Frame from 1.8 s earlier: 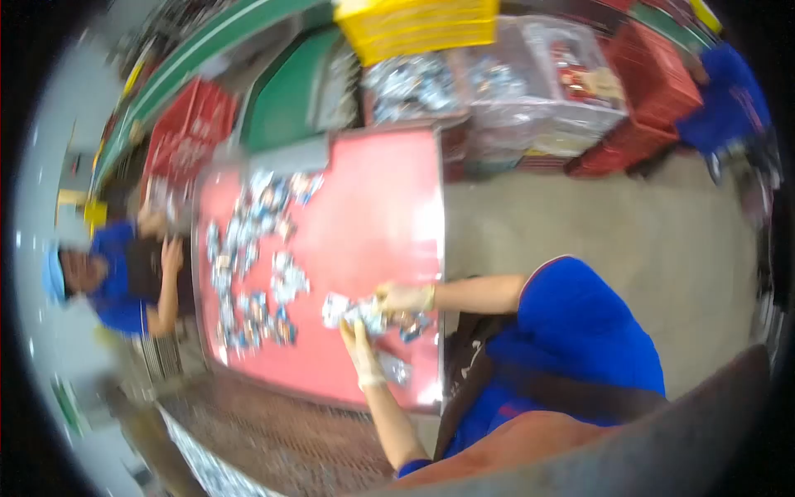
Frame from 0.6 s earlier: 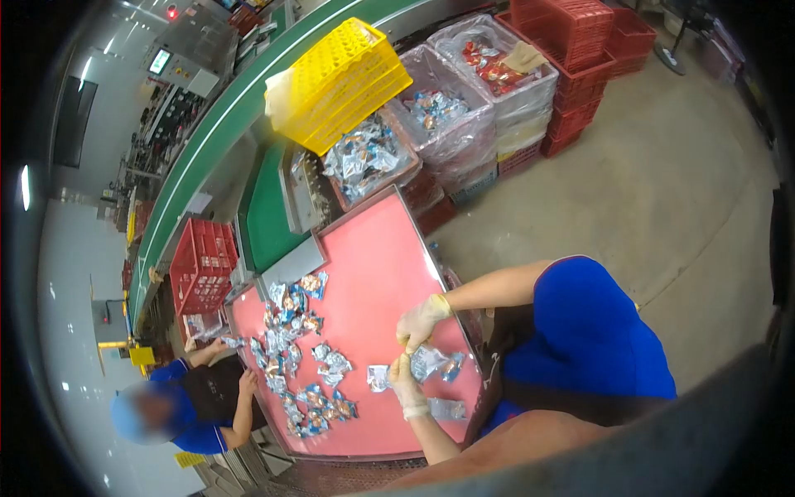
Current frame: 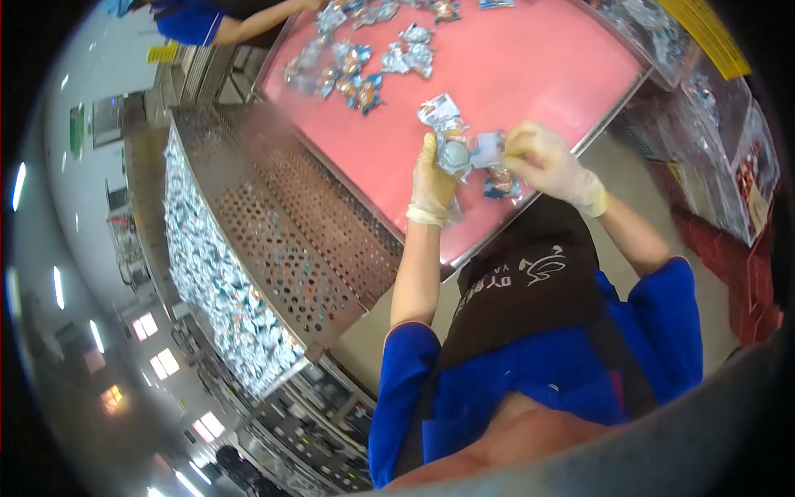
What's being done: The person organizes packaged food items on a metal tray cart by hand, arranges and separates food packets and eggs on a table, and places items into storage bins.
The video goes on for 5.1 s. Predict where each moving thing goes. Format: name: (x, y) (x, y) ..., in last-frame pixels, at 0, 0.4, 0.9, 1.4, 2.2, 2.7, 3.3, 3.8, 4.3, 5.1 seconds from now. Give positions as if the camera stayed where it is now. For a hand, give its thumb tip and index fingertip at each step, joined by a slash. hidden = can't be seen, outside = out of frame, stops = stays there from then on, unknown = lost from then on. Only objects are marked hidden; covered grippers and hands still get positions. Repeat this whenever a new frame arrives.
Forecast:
pale green egg: (455, 155) (497, 168) (593, 119) stops
blue and silver egg packet: (478, 150) (504, 192) hidden hidden hidden hidden hidden hidden hidden hidden
blue and orange egg packet: (502, 184) (502, 184) (502, 184) (480, 155) (469, 162) (482, 182) (495, 212) (502, 219) (491, 221) (486, 217)
left hand: (438, 138)/(450, 126) (493, 188)/(488, 155) (434, 197)/(435, 196) (454, 186)/(446, 174) (450, 172)/(455, 171) (458, 175)/(461, 171) (474, 181)/(485, 181) (482, 198)/(488, 201) (467, 193)/(479, 188) (458, 190)/(479, 183)
right hand: (511, 170)/(512, 162) (497, 185)/(484, 158) (533, 136)/(513, 127) (481, 148)/(471, 148) (463, 143)/(463, 143) (471, 159)/(472, 156) (489, 192)/(491, 188) (494, 211)/(496, 202) (476, 218)/(485, 196) (459, 205)/(461, 195)

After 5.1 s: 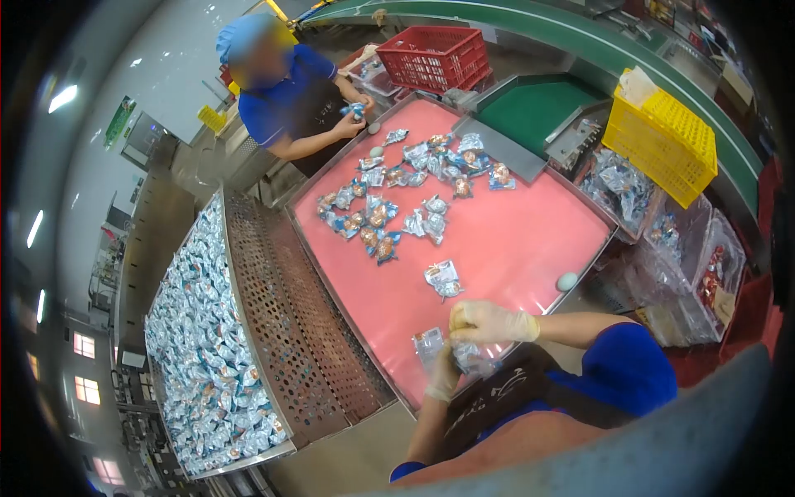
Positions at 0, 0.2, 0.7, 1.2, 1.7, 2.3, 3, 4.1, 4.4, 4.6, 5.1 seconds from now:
blue and orange egg packet: (471, 358) (483, 357) (448, 338) (453, 320) hidden hidden hidden (422, 329) (403, 323) (411, 318) (445, 295)
left hand: (451, 335)/(468, 333) (462, 348)/(471, 336) (456, 345)/(455, 325) (461, 321)/(454, 305) (448, 295)/(444, 284) (449, 293)/(446, 283) (457, 319)/(453, 308) (425, 330)/(425, 325) (404, 321)/(403, 314) (414, 319)/(411, 311) (446, 298)/(431, 280)
right hand: (455, 340)/(457, 334) (450, 327)/(451, 324) (455, 328)/(456, 321) (450, 311)/(448, 311) unknown

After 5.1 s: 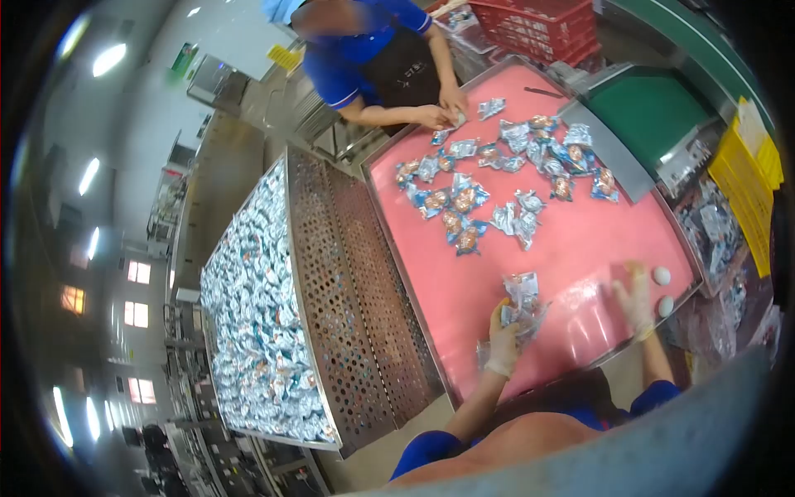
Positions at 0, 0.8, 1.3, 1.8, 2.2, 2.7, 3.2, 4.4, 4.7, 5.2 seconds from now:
blue and orange egg packet: (522, 318) (701, 194) hidden hidden hidden hidden hidden hidden hidden hidden
clear silver packet: (483, 354) (483, 354) (483, 354) (513, 350) (527, 327) (534, 321) (567, 363) hidden hidden hidden
left hand: (522, 323)/(511, 297) (516, 331)/(507, 312) (475, 377)/(463, 364) (512, 361)/(497, 340) (530, 344)/(514, 320) (531, 340)/(506, 303) (570, 368)/(560, 319) (635, 348)/(637, 326) (636, 351)/(638, 329) (627, 352)/(628, 333)
right hand: (619, 284)/(629, 262) (711, 195)/(727, 190) (535, 297)/(529, 286) (527, 323)/(518, 306) (530, 331)/(523, 312) (538, 328)/(535, 315) (569, 372)/(573, 352) unknown

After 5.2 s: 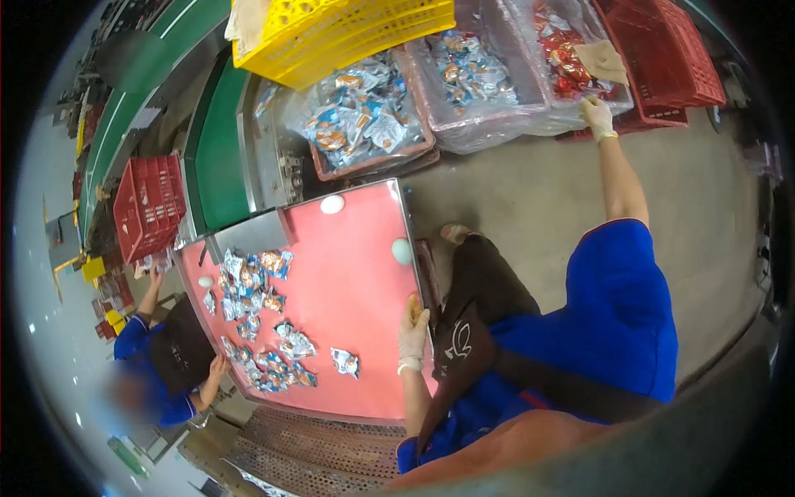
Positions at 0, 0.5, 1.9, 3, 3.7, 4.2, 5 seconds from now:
silver and blue egg packet: hidden hidden (340, 319) (349, 338) stops
blue and orange egg packet: (292, 349) (292, 349) (292, 349) (292, 349) (343, 370) (356, 370) (356, 370)
white and orange egg packet: hidden hidden (300, 342) (296, 347) (330, 320) stops
blue and orange egg packet: (304, 376) (304, 376) (304, 376) (304, 376) (304, 376) (299, 373) (319, 364)
left hand: (426, 311)/(412, 295) (413, 329)/(398, 319) (353, 355)/(336, 356) (317, 376)/(296, 376) (335, 380)/(343, 369) (309, 378)/(295, 383) (311, 384)/(310, 374)
right hand: (579, 97)/(579, 99) (513, 58)/(511, 57) (328, 329)/(330, 327) (294, 349)/(289, 358) (337, 337)/(329, 326) (336, 334)/(329, 321) (304, 375)/(305, 368)

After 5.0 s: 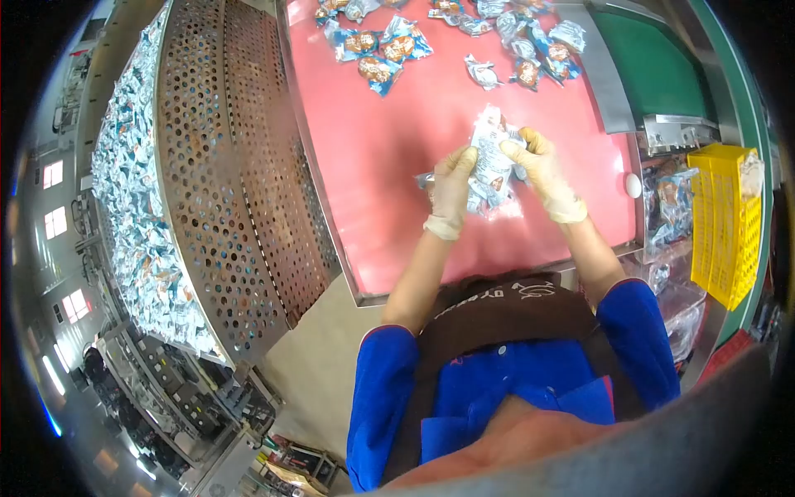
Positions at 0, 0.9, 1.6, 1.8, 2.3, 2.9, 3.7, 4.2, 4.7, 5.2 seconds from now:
pale green egg: hidden hidden hidden (495, 205) (529, 217) (562, 235) (591, 253) stops
blue and orange egg packet: (493, 159) (523, 235) (505, 222) (520, 212) (521, 249) (525, 197) (620, 209) (683, 177) hidden hidden
small silver egg packet: (482, 72) (482, 72) (482, 72) (482, 72) (482, 72) (482, 72) (482, 72) (482, 72) (483, 71) (504, 92)
silver and orange egg packet: (527, 73) (527, 73) (527, 73) (527, 73) (527, 73) (527, 73) (527, 73) (527, 73) (520, 77) (556, 123)
left hand: (471, 150)/(480, 146) (513, 215)/(513, 216) (485, 187)/(502, 195) (508, 236)/(507, 186) (508, 238)/(515, 205) (514, 214)/(496, 179) (581, 226)/(578, 187) (510, 160)/(500, 139) (490, 82)/(479, 60) (494, 115)/(507, 92)
right hand: (502, 149)/(502, 144) (527, 226)/(537, 220) (530, 243)/(545, 244) (556, 232)/(567, 233) (539, 243)/(532, 211) (584, 229)/(598, 211) (618, 207)/(615, 196) (677, 175)/(683, 170) (519, 77)/(518, 63) (580, 126)/(569, 107)

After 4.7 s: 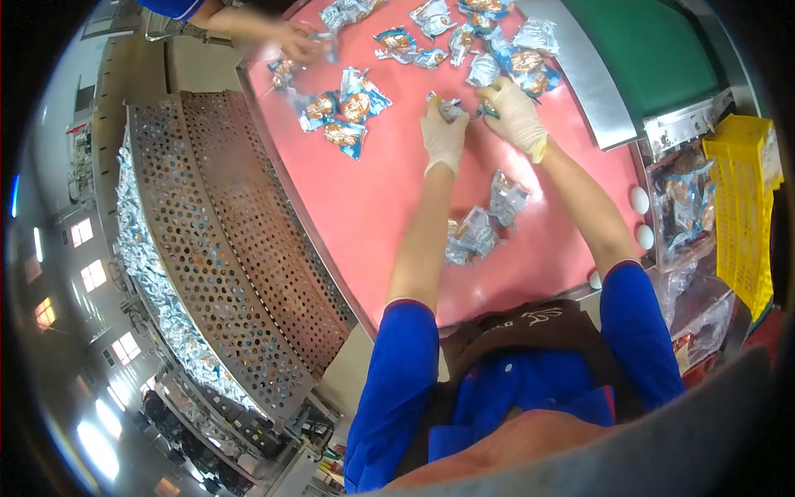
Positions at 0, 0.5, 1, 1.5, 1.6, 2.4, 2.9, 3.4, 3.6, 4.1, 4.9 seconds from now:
white and silver egg packet: (461, 242) (461, 242) (461, 242) (461, 242) (461, 242) (461, 242) (461, 242) (459, 246) (452, 238) (451, 244) (442, 260)
silver and blue egg packet: (478, 231) (478, 231) (478, 231) (478, 231) (478, 231) (478, 231) (471, 232) (482, 228) (482, 227) (476, 221) (464, 258)
small silver egg packet: (448, 109) (474, 130) (399, 222) (397, 240) (397, 244) (394, 264) (387, 270) (402, 276) (402, 273) (404, 279) (406, 288)
silver and orange egg packet: (489, 106) (532, 162) (520, 181) (501, 199) (499, 191) (514, 199) (498, 206) (498, 190) (496, 193) (494, 194) (491, 220)
left hand: (459, 119)/(441, 96) (469, 158)/(477, 130) (410, 241)/(392, 215) (442, 274)/(418, 248) (444, 266)/(424, 242) (408, 284)/(400, 275) (431, 270)/(415, 248) (463, 276)/(446, 246) (461, 263)/(438, 241) (470, 271)/(437, 247) (451, 281)/(437, 256)
right hand: (487, 110)/(482, 92) (558, 165)/(543, 142) (530, 195)/(533, 175) (505, 239)/(490, 207) (504, 238)/(484, 210) (507, 228)/(501, 204) (490, 249)/(468, 223) (499, 230)/(466, 216) (501, 234)/(468, 222) (498, 244)/(464, 215) (485, 273)/(462, 257)

